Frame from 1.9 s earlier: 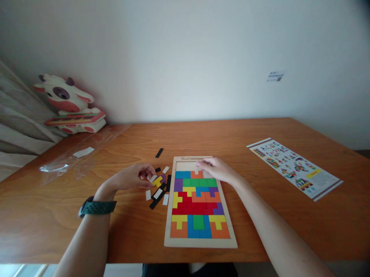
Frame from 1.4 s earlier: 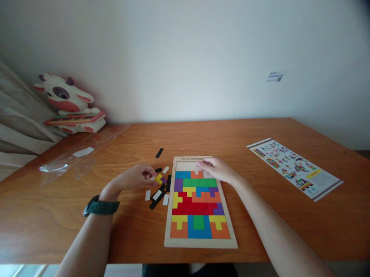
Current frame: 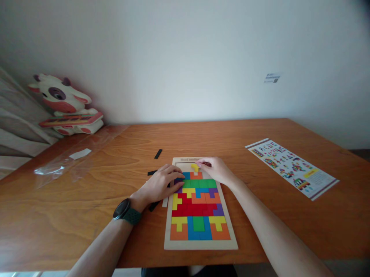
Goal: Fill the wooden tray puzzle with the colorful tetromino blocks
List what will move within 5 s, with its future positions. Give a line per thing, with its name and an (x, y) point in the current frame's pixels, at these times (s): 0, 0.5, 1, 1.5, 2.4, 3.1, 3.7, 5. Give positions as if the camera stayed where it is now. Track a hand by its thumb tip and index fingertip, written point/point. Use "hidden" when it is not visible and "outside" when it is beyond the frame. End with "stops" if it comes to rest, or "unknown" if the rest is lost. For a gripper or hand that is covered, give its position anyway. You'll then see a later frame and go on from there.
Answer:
black bar block: (168, 185) (168, 185) (168, 185) (168, 185) (165, 187) (168, 184) (167, 183) (184, 169)
left hand: (182, 183)/(185, 179) (183, 182)/(186, 178) (176, 174)/(181, 172) (163, 198)/(163, 180) (164, 197)/(164, 178) (172, 189)/(172, 176) (169, 190)/(165, 177) (179, 175)/(184, 170)
right hand: (198, 163)/(194, 164) (196, 167)/(192, 168) (196, 166)/(194, 168) (192, 168)/(190, 170) (196, 161)/(196, 165) (194, 163)/(202, 174) (193, 163)/(196, 172) (186, 166)/(184, 166)

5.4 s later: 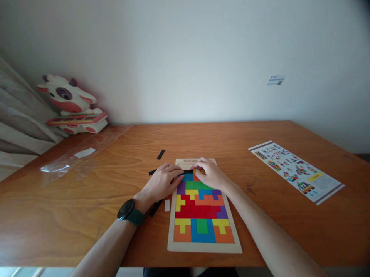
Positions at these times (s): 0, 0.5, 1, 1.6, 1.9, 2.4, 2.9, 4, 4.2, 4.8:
black bar block: hidden hidden hidden (163, 185) (189, 163) (184, 169) stops
black bar block: (155, 209) (155, 209) (155, 209) (155, 209) (155, 209) hidden hidden (154, 195) stops
left hand: (183, 177)/(186, 175) (172, 169)/(176, 167) (161, 162)/(165, 161) (162, 163)/(165, 163) (168, 167)/(174, 166) (178, 177)/(187, 171) (178, 177)/(184, 171) (160, 159)/(160, 157) (160, 160)/(159, 157) (157, 159)/(156, 157)
right hand: (196, 169)/(190, 171) (181, 178)/(181, 180) (147, 219)/(161, 194) (162, 192)/(161, 188) (186, 163)/(185, 162) (184, 166)/(182, 166) (190, 167)/(189, 167) (165, 195)/(161, 192) (163, 193)/(161, 191) (161, 194)/(162, 190)

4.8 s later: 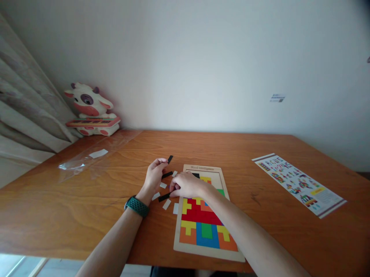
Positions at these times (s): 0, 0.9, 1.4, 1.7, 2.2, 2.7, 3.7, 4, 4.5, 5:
black bar block: (164, 197) (200, 171) (196, 170) (194, 171) stops
left hand: (168, 164)/(166, 162) (185, 175)/(189, 172) (190, 181)/(194, 172) (191, 183)/(195, 173) (188, 179)/(191, 172) (188, 180)/(191, 174) (187, 179)/(191, 175) (187, 178)/(190, 174) (176, 169)/(181, 163) (167, 166)/(169, 165)
right hand: (170, 197)/(171, 194) (203, 170)/(201, 171) (199, 171)/(195, 170) (200, 172)/(193, 172) (202, 170)/(198, 170) (209, 170)/(206, 172) (200, 170)/(199, 178) (204, 167)/(198, 175) (204, 167)/(201, 174) (218, 157)/(211, 163)

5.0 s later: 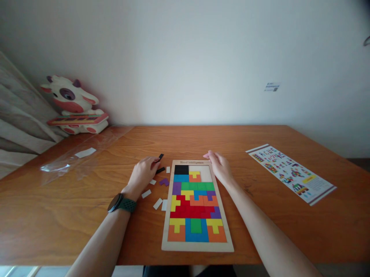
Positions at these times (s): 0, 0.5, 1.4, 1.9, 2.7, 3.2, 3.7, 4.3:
left hand: (159, 163)/(160, 161) (159, 162)/(160, 160) (158, 163)/(159, 159) (163, 165)/(159, 160) (156, 170)/(155, 169) (164, 173)/(163, 168) (169, 172)/(170, 167) (167, 167)/(170, 162)

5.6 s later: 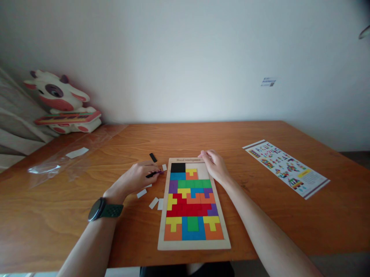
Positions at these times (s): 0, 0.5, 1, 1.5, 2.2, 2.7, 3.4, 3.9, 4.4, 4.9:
purple block: (160, 173) (175, 168) (183, 170) (202, 153) (203, 164) (204, 162) (205, 162) (204, 165) stops
left hand: (158, 173)/(163, 174) (172, 171)/(176, 168) (178, 176)/(184, 171) (178, 175)/(182, 169) (179, 179)/(182, 176) (179, 179)/(182, 177) (177, 177)/(180, 176) (160, 163)/(157, 154) (158, 163)/(156, 155) (158, 162)/(159, 156)
right hand: (201, 151)/(199, 158) (189, 164)/(186, 164) (183, 173)/(182, 169) (202, 153)/(203, 148) (202, 161)/(200, 163) (201, 164)/(200, 161) (202, 164)/(201, 163) (202, 160)/(201, 162) (202, 158)/(201, 155) (202, 158)/(201, 157)

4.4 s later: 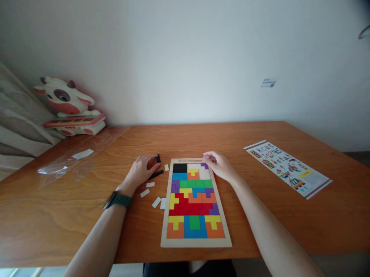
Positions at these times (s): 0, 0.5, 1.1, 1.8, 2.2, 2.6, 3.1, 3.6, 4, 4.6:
black bar block: (158, 158) (156, 161) (163, 163) (171, 165) (181, 164) (194, 164) stops
left hand: (160, 163)/(158, 156) (161, 163)/(161, 157) (161, 165)/(164, 165) (170, 167)/(171, 170) (178, 168)/(175, 166) (182, 179)/(185, 173) (182, 179)/(185, 175) (182, 179)/(185, 175) (168, 170)/(170, 167) (159, 173)/(165, 168)
right hand: (203, 158)/(202, 156) (203, 159)/(202, 157) (203, 159)/(202, 157) (190, 168)/(187, 167) (186, 168)/(183, 167) (199, 161)/(197, 161) (198, 166)/(192, 167) (196, 165)/(194, 165) (200, 159)/(198, 161) (200, 159)/(198, 161)

